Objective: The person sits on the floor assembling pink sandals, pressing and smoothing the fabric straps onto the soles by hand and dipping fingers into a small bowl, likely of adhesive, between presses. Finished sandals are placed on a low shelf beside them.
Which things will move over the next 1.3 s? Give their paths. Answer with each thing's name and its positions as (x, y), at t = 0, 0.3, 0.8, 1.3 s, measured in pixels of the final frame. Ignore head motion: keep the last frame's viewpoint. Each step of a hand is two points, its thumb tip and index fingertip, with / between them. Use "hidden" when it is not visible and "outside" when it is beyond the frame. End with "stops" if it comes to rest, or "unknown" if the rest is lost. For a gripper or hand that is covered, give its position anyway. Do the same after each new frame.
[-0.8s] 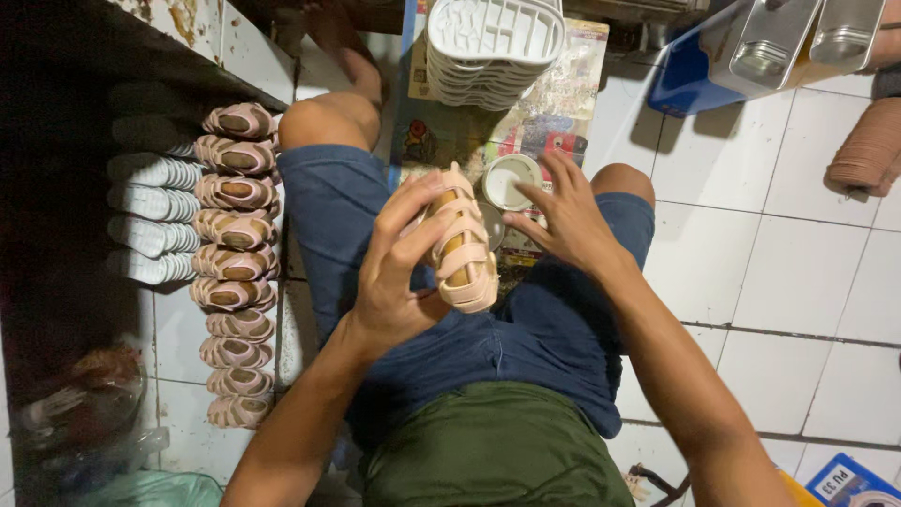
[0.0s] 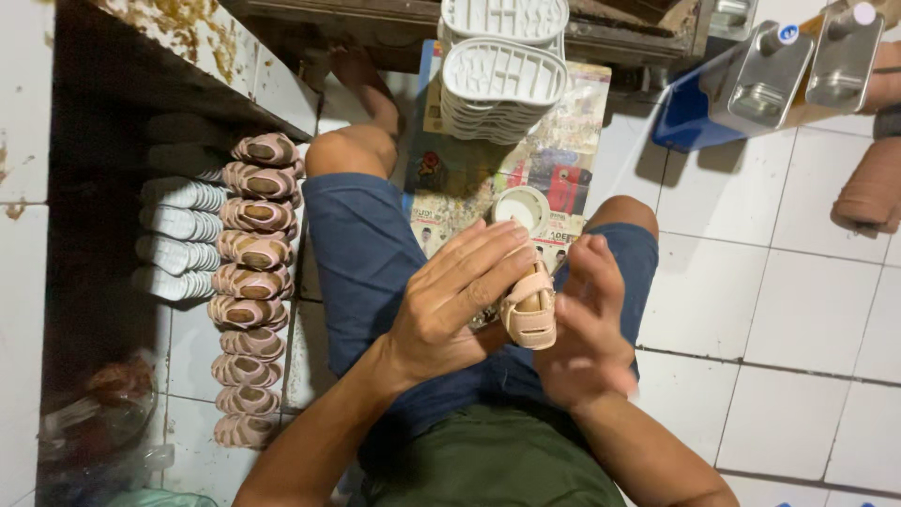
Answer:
pink strappy sandal on a shoe last: (524, 299) (530, 306) (537, 317) (536, 318)
left hand: (533, 308)/(531, 250) (528, 318)/(532, 255) (535, 363)/(540, 260) (541, 377)/(543, 264)
right hand: (597, 347)/(547, 266) (611, 350)/(554, 279) (612, 362)/(561, 290) (625, 365)/(567, 285)

